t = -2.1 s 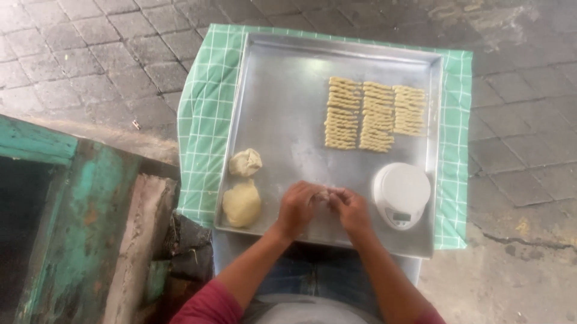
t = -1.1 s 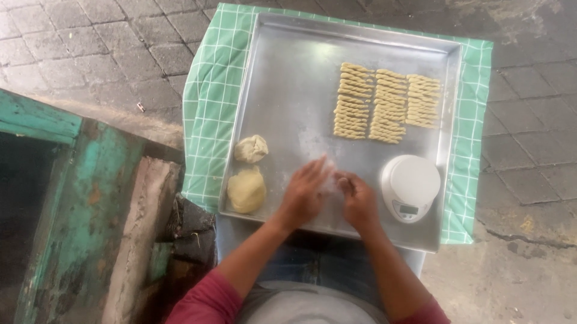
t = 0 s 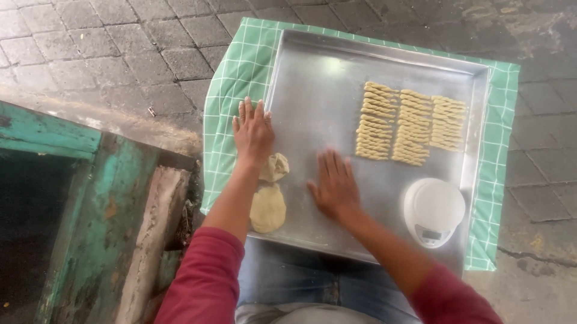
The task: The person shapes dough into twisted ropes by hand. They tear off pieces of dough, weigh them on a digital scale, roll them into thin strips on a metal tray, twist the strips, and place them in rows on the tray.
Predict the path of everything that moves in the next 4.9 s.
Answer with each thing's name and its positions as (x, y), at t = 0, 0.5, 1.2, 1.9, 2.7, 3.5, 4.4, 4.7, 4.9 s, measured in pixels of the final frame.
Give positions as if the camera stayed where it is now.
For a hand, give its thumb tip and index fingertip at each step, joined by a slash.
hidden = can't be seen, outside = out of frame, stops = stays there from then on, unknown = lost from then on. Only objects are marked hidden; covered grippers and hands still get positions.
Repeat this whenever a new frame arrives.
right hand: (307, 182)/(319, 155) (297, 143)/(311, 116) (296, 144)/(309, 119) (294, 153)/(309, 127) (293, 161)/(307, 130) (294, 152)/(296, 122) (291, 130)/(314, 101) (291, 149)/(311, 114) (310, 85)/(316, 69)

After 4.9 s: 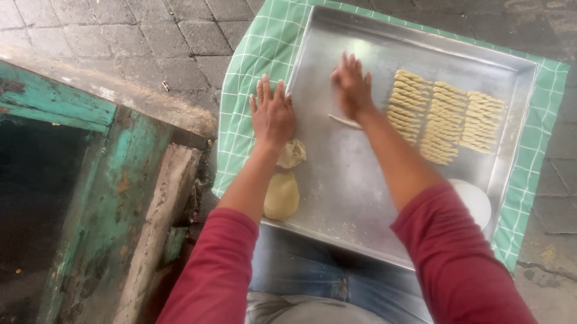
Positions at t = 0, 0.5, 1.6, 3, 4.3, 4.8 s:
small dough piece: (346, 122) (338, 148) (345, 152) (345, 192) (349, 190) (351, 194)
left hand: (287, 94)/(281, 81) (290, 96)/(281, 79) (335, 174)/(337, 145) (340, 223)/(336, 194) (335, 219)/(324, 191) (324, 218)/(321, 191)
right hand: (336, 71)/(343, 53) (313, 166)/(335, 128) (344, 162)/(350, 136) (349, 224)/(351, 196) (359, 216)/(370, 191) (375, 211)/(380, 191)

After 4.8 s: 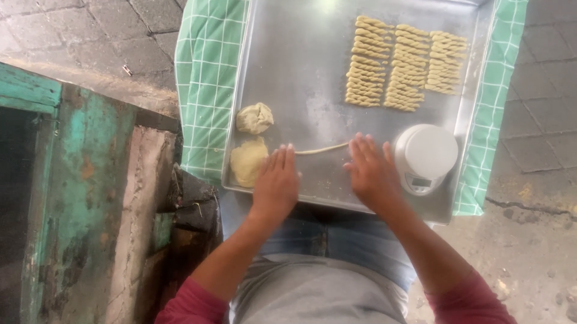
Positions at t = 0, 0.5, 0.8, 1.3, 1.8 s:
small dough piece: (322, 149) (317, 153) (317, 153) (317, 161) (320, 162)
left hand: (297, 176)/(290, 150) (281, 160)/(283, 163) (292, 164)/(293, 166) (316, 172)/(312, 155) (310, 158)/(318, 151)
right hand: (347, 164)/(351, 143) (341, 153)/(346, 153) (338, 155)/(341, 153) (325, 166)/(325, 164) (324, 169)/(325, 165)

